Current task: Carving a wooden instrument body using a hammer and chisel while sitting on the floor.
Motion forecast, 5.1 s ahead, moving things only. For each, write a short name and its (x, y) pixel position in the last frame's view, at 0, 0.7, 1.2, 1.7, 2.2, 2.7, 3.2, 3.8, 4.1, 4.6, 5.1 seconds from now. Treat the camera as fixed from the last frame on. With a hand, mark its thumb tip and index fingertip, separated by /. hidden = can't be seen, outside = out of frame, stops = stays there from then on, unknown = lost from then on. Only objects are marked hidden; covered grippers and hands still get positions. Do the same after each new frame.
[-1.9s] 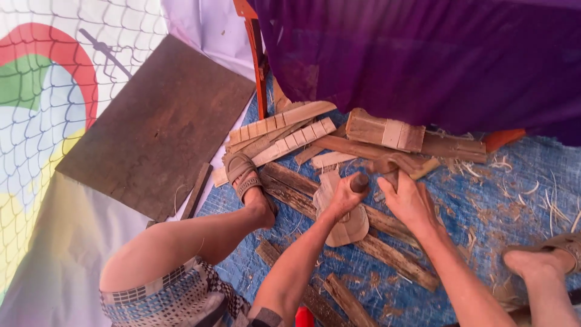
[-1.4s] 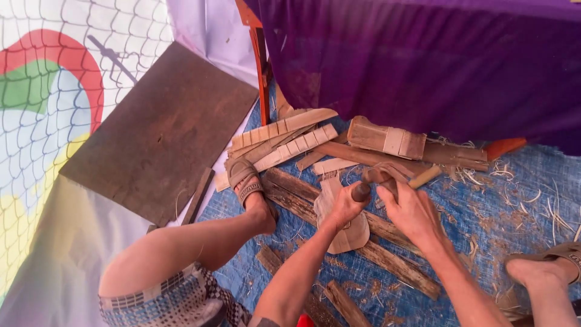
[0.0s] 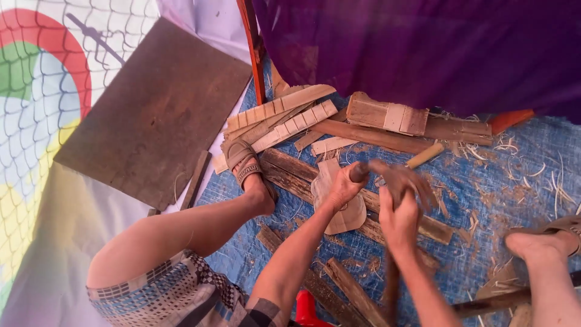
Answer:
claw hammer with wooden handle: (396, 204) (364, 239) (369, 238) (368, 238) (375, 230) (388, 183) (400, 191) (410, 206) (483, 179) (449, 180) (381, 174)
dark-handled chisel: (357, 174) (344, 163) (318, 165) (331, 165) (343, 179) (361, 179) (359, 187) (357, 171) stops
left hand: (368, 183)/(368, 178) (355, 155)/(352, 154) (321, 150)/(316, 152) (341, 150)/(334, 151) (359, 177)/(352, 175) (371, 185)/(364, 187) (370, 189)/(362, 188) (378, 174)/(367, 170) (371, 174)/(365, 173) stops
right hand: (379, 193)/(383, 181) (357, 241)/(365, 255) (362, 239)/(369, 248) (361, 238)/(369, 249) (369, 230)/(373, 230) (390, 182)/(388, 168) (381, 182)/(391, 171) (406, 203)/(404, 217) (460, 170)/(460, 170) (418, 165)/(417, 159) (383, 166)/(387, 171)

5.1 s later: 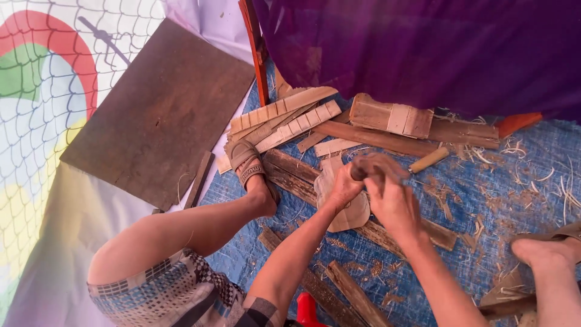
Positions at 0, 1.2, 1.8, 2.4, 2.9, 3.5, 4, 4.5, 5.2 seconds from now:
claw hammer with wooden handle: (379, 176) (371, 233) (372, 235) (420, 237) (426, 254) stops
dark-handled chisel: (356, 174) (324, 160) (303, 174) (310, 172) (366, 228) (395, 250) (392, 247) (397, 237) (386, 226)
left hand: (373, 179)/(365, 176) (325, 138)/(322, 138) (299, 153)/(297, 156) (327, 171)/(318, 168) (376, 242)/(382, 240) (326, 209)/(316, 212) (340, 219)/(336, 224) (341, 222)/(340, 225) (357, 230)/(368, 212)
right hand: (381, 168)/(386, 173) (358, 219)/(369, 221) (356, 218)/(365, 226) (408, 238)/(418, 233) (391, 243)/(391, 228) (406, 264)/(407, 263) (413, 257)/(397, 266) (415, 240)/(409, 237) (410, 241)/(411, 233)

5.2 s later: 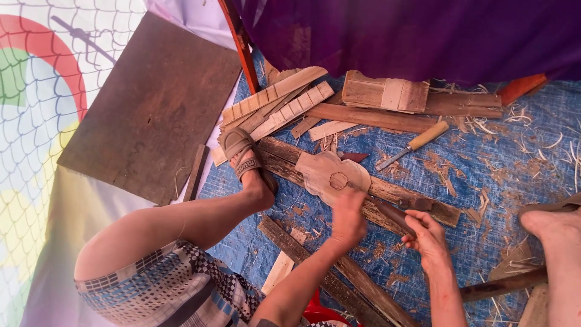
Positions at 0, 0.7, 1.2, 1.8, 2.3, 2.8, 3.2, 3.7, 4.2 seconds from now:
dark-handled chisel: (383, 207) (467, 223) stops
yellow-handled chisel: (413, 145) (413, 145) (413, 145) (429, 173) (428, 193) (436, 204) (416, 201) (394, 202) (389, 200)
left hand: (354, 214)/(363, 195) (347, 210)/(339, 185) (346, 209)/(338, 187) (342, 211)/(340, 186) (338, 209)/(333, 196) (341, 209)/(337, 201) (382, 188)/(387, 180) (358, 213)/(358, 208) (362, 211)/(358, 203)
right hand: (408, 220)/(409, 213) (492, 251)/(503, 249) (417, 149)/(425, 156) (425, 168)/(427, 163) (429, 204)/(435, 184) (437, 214)/(456, 202) (421, 212)/(428, 194) (399, 201)/(402, 196) (392, 194)/(398, 193)

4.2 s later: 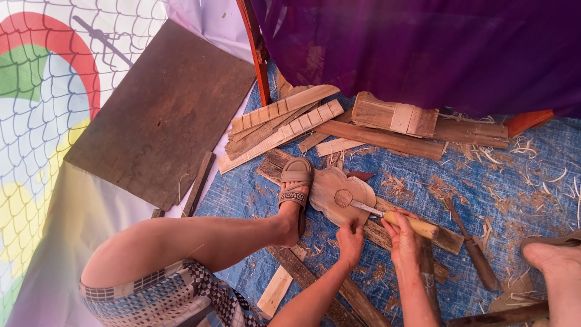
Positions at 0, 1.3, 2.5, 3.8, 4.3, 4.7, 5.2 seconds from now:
claw hammer with wooden handle: (428, 268) (439, 254) (452, 298) (459, 292) (484, 301) (473, 296) (433, 268)
yellow-handled chisel: (393, 217) (383, 204) (394, 217) (395, 218) (390, 213) (390, 214) (384, 210)
guitar-shaped wooden instrument body: (341, 196) (359, 192) stops
left hand: (364, 226)/(361, 217) (394, 207)/(386, 209) (407, 223)/(406, 221) (412, 221)/(409, 220) (408, 217)/(407, 216) (411, 218)/(404, 218) (399, 215)/(404, 213)
right hand: (396, 212)/(402, 211) (425, 246)/(442, 236) (450, 281)/(465, 283) (448, 277)/(457, 273) (468, 276)/(475, 274) (459, 275)/(468, 275) (419, 263)/(423, 261)

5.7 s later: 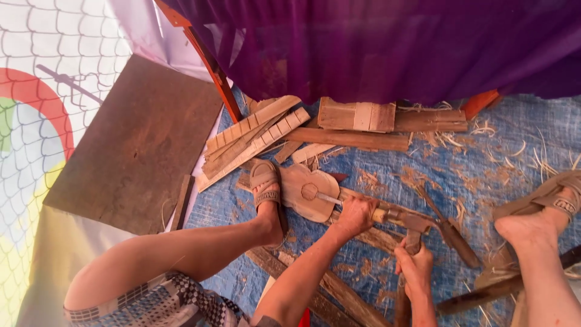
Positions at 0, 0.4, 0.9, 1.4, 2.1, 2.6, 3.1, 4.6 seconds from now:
claw hammer with wooden handle: (409, 254) (426, 265) (428, 268) (449, 272) (402, 248) (421, 260) (436, 269) (386, 232)
yellow-handled chisel: (358, 209) (358, 210) (351, 206) (349, 203) (344, 200) (341, 207) (338, 203) (334, 194)
left hand: (370, 215)/(371, 209) (370, 216)/(370, 212) (368, 208)/(365, 208) (364, 209)/(362, 207) (356, 212)/(359, 206) (357, 212)/(354, 208) (351, 223)/(354, 208) (350, 197)/(349, 196)
right hand: (397, 250)/(399, 248) (412, 263)/(418, 257) (418, 257)/(426, 247) (434, 254)/(445, 247) (394, 249)/(399, 244) (407, 251)/(413, 245) (414, 258)/(425, 249) (373, 232)/(377, 224)

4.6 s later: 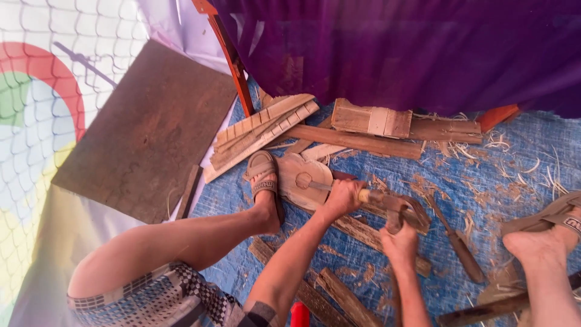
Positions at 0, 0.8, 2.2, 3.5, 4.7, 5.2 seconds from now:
claw hammer with wooden handle: (395, 234) (389, 234) (394, 262) (392, 244) (424, 238) (443, 249)
yellow-handled chisel: (345, 192) (342, 189) (326, 219) (335, 192) (361, 219) (374, 233)
left hand: (361, 196)/(360, 194) (360, 196)/(357, 195) (340, 241)/(343, 233) (351, 199)/(352, 195) (369, 227)/(373, 219) (377, 244)/(385, 235)
right hand: (382, 233)/(387, 225) (390, 234)/(394, 230) (384, 258)/(389, 258) (385, 237)/(391, 233) (411, 242)/(424, 227) (427, 248)/(444, 241)

